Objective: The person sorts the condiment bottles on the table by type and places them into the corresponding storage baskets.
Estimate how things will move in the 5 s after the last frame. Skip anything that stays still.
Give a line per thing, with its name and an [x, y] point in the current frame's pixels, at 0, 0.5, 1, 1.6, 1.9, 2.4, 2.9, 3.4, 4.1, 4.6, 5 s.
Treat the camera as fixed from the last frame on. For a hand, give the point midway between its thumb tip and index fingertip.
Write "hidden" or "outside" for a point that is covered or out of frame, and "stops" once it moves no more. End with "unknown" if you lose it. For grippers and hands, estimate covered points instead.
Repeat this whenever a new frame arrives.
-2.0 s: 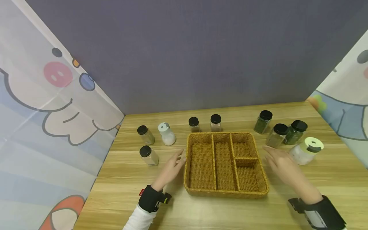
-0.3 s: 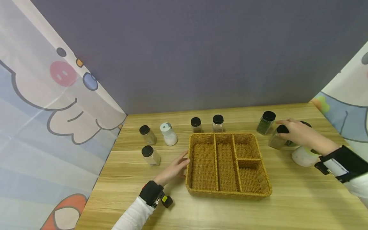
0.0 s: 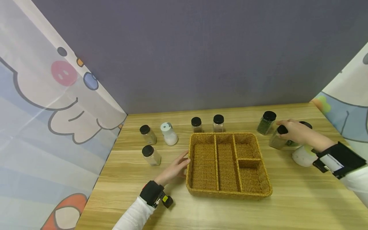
brown spice jar with black lid: [279, 137] [278, 137] [278, 137] [277, 137] [276, 135] [270, 131] [260, 129] [246, 129] [232, 136] [228, 138] [227, 141]
right hand: [282, 131] [281, 135] [281, 136] [279, 134] [279, 131] [274, 128] [261, 125] [246, 126] [230, 134] [227, 139] [227, 141]

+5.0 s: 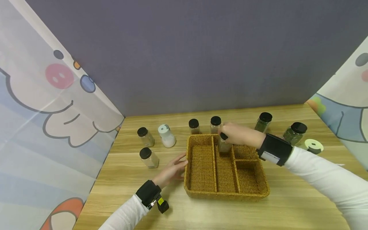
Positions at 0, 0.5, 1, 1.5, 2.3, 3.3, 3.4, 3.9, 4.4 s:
right hand: [224, 142] [223, 144] [222, 144] [221, 148] [220, 148] [235, 130] [239, 128] [256, 124] [276, 120]

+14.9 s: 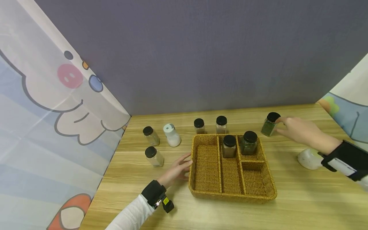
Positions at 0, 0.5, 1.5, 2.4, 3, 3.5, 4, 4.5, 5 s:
white jar with pale green lid: [311, 158] [311, 158] [311, 158] [313, 156] [313, 155] [309, 151] [305, 146] [292, 136] [277, 130]
right hand: [279, 127] [301, 130] [321, 146] [322, 151] [322, 152] unknown

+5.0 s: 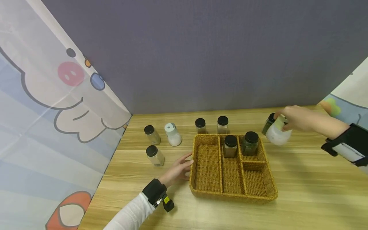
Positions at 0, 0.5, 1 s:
white jar with pale green lid: [279, 130] [269, 127] hidden
right hand: [282, 126] [270, 122] unknown

